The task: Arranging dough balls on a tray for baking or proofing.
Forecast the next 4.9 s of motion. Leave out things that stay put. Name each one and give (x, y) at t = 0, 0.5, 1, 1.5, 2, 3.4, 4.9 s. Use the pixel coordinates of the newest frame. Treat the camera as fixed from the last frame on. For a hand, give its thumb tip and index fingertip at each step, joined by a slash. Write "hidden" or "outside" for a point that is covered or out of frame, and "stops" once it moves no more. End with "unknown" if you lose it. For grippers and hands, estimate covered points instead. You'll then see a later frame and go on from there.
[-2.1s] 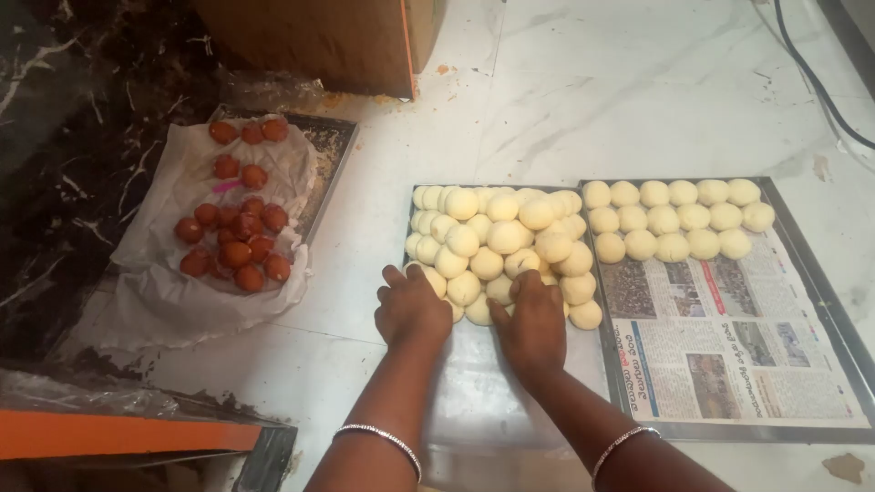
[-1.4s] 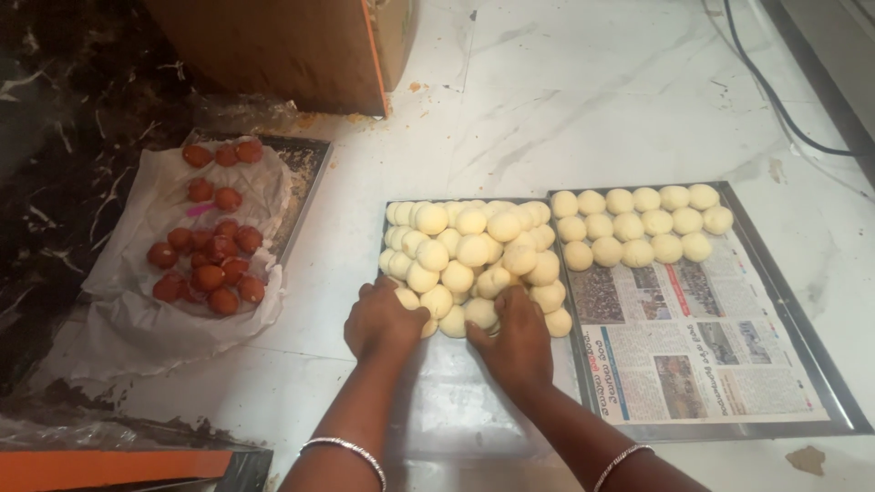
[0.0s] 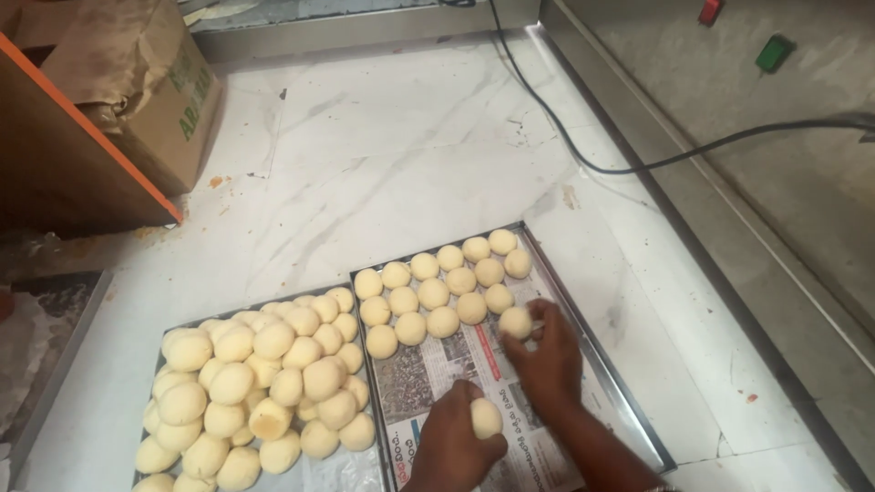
pale dough ball: (484, 417) (484, 421) (482, 416) (483, 414) (483, 412) (483, 414) (427, 419)
pale dough ball: (515, 323) (536, 305) (530, 309) (529, 300) stops
left hand: (499, 440)/(478, 401) (502, 447)/(477, 407) (500, 441)/(476, 403) (505, 439)/(480, 399) (506, 434)/(483, 402) (503, 438)/(484, 404) (441, 440)/(418, 396)
right hand: (504, 338)/(530, 310) (525, 314)/(547, 294) (520, 318)/(542, 296) (532, 314)/(544, 305) (539, 303)/(542, 298) (527, 312)/(544, 276) (452, 355)/(450, 335)

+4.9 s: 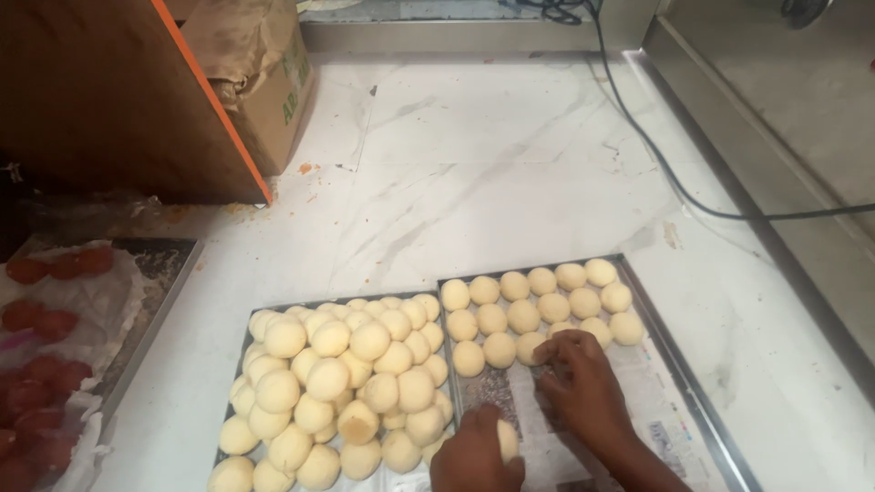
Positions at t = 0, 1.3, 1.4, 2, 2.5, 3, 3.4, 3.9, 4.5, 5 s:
pale dough ball: (505, 440) hidden hidden (473, 412) (487, 421) (481, 415) (455, 355) (457, 343) (504, 289) (508, 294)
pale dough ball: (500, 350) (506, 348) (509, 346) (482, 315) (472, 299) stops
left hand: (519, 465)/(496, 415) (502, 374)/(484, 345) (496, 373)/(483, 341) (488, 436)/(473, 399) (506, 453)/(485, 399) (501, 444)/(484, 396) (493, 386)/(462, 331) (481, 372)/(457, 319) (496, 457)/(510, 401) (499, 339)/(501, 309)
right hand: (544, 380)/(542, 358) (496, 370)/(511, 322) (500, 368)/(514, 324) (483, 337)/(483, 295) (470, 317)/(478, 276) (465, 317)/(478, 281) (477, 317)/(488, 299) (478, 375)/(463, 334) (500, 307)/(516, 277) (502, 314)/(517, 280)

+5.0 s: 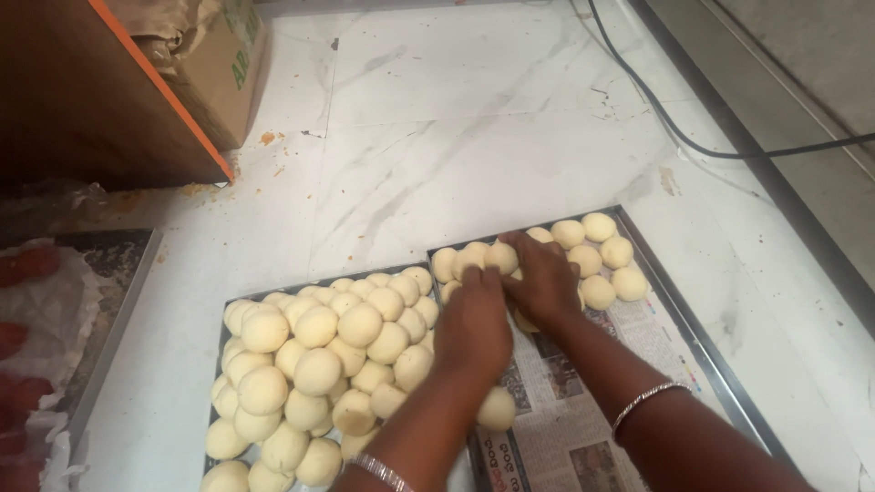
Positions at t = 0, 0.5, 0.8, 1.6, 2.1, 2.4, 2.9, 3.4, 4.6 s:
pale dough ball: (526, 320) (529, 315) (533, 315) (546, 255) (541, 247) (542, 247) (544, 239) stops
pale dough ball: (560, 298) (560, 298) (560, 298) (560, 298) hidden hidden hidden (561, 293) (565, 241)
left hand: (493, 305)/(493, 273) (502, 304)/(503, 290) (519, 333)/(517, 306) (504, 297)/(511, 232) (513, 303)/(515, 242) (512, 304)/(515, 242) (537, 330)/(545, 274) (527, 329)/(536, 282) (522, 299)/(535, 243)
right hand: (493, 277)/(506, 240) (518, 328)/(537, 295) (533, 342)/(528, 292) (544, 272)/(552, 235) (533, 266)/(543, 233) (533, 265)/(545, 229) (552, 295)/(558, 281) (567, 318)/(561, 276) (562, 261)/(563, 224)

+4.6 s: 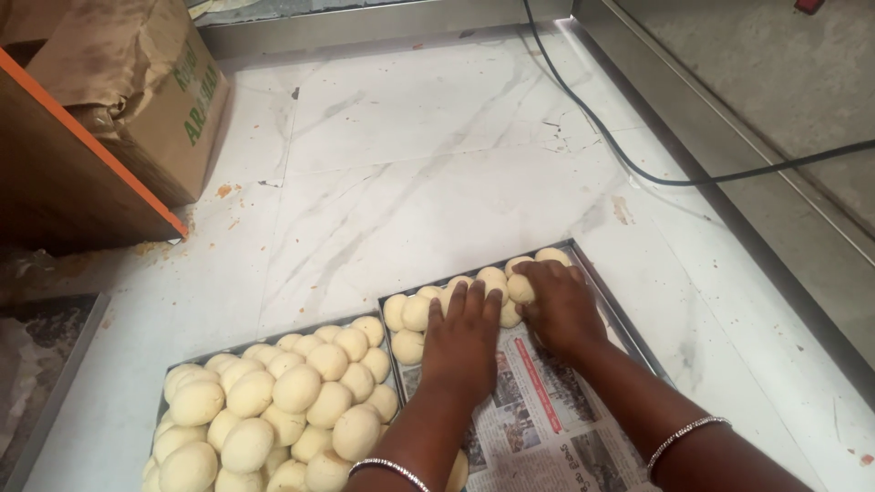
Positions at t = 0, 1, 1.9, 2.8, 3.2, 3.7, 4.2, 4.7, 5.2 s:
pale dough ball: (455, 292) (455, 292) (455, 292) (455, 292) (455, 292) (452, 302) (449, 307) (449, 317) (460, 368)
pale dough ball: hidden hidden (578, 312) (552, 267) stops
pale dough ball: (417, 313) (417, 313) (417, 313) (417, 313) (417, 313) (425, 308) (429, 345) (434, 382) (433, 382)
pale dough ball: (551, 334) (551, 334) (557, 346) (550, 363) stops
left hand: (481, 350)/(491, 291) (459, 339)/(469, 280) (552, 370)/(553, 334) (531, 372)/(532, 353) (537, 383)/(528, 330) (424, 328)/(430, 289) (426, 336)/(431, 302) (426, 402)/(433, 372) (439, 408)/(422, 370)
right hand: (520, 307)/(519, 269) (546, 304)/(545, 262) (572, 332)/(580, 296) (558, 292)/(554, 250) (572, 302)/(568, 267) (470, 313)/(468, 280) (462, 327)/(451, 289) (458, 339)/(444, 292) (465, 392)/(455, 344)

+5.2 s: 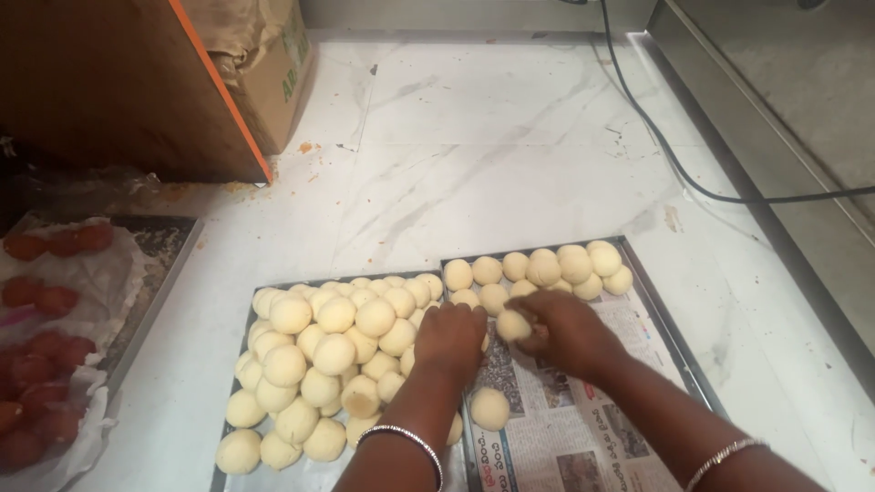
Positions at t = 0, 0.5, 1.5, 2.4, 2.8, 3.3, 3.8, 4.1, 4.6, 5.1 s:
pale dough ball: (543, 269) (543, 269) (543, 269) (534, 268) (538, 326) stops
pale dough ball: (576, 267) (576, 267) (576, 267) (576, 267) (576, 267) (576, 267) (567, 265) (572, 317) stops
left hand: (485, 361)/(474, 327) (473, 351)/(473, 325) (504, 332)/(508, 305) (553, 402)/(542, 382) (553, 392)/(545, 384) (550, 388)/(547, 389) (545, 392)/(542, 386) (544, 393)/(540, 386) (546, 393)/(539, 384) (577, 293)/(578, 255)
right hand: (515, 345)/(509, 306) (511, 359)/(518, 315) (529, 309)/(534, 269) (533, 293)/(524, 266) (541, 346)/(537, 306) (535, 334)/(544, 307) (564, 294)/(560, 263) (574, 331)/(565, 291) (568, 345)/(581, 304) (585, 352)/(585, 293)

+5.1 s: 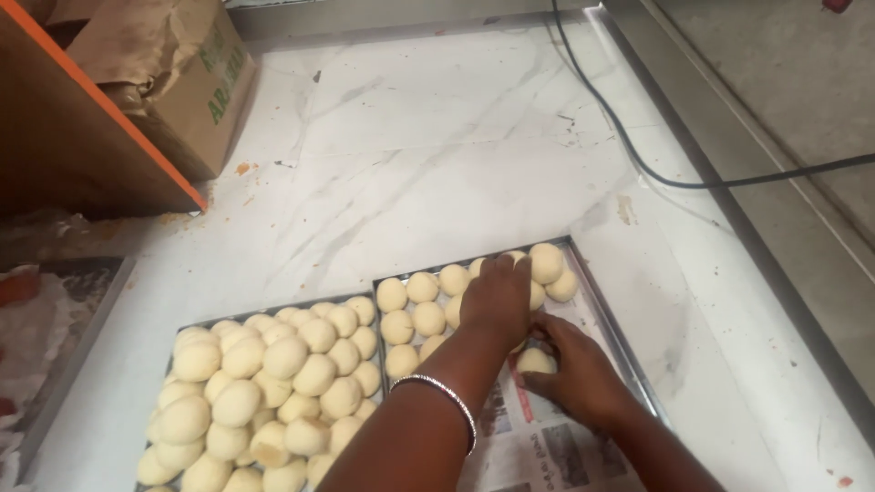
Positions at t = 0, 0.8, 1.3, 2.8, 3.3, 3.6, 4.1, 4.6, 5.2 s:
pale dough ball: (545, 262) (547, 266) (547, 268) (562, 282) stops
pale dough ball: (536, 364) (546, 332) (541, 326) stops
pale dough ball: (562, 284) (562, 284) (562, 293) (576, 309) (565, 317) (566, 308) stops
left hand: (523, 311)/(523, 269) (531, 306)/(538, 253) (532, 302)/(535, 248) (530, 356)/(556, 329) unknown
right hand: (522, 381)/(525, 313) (548, 358)/(554, 319) (543, 335)/(560, 306) (577, 326)/(586, 298) (553, 348)/(566, 302) (544, 352)/(553, 307) (542, 358)/(553, 308) (547, 359)/(553, 306) (549, 363)/(555, 308)

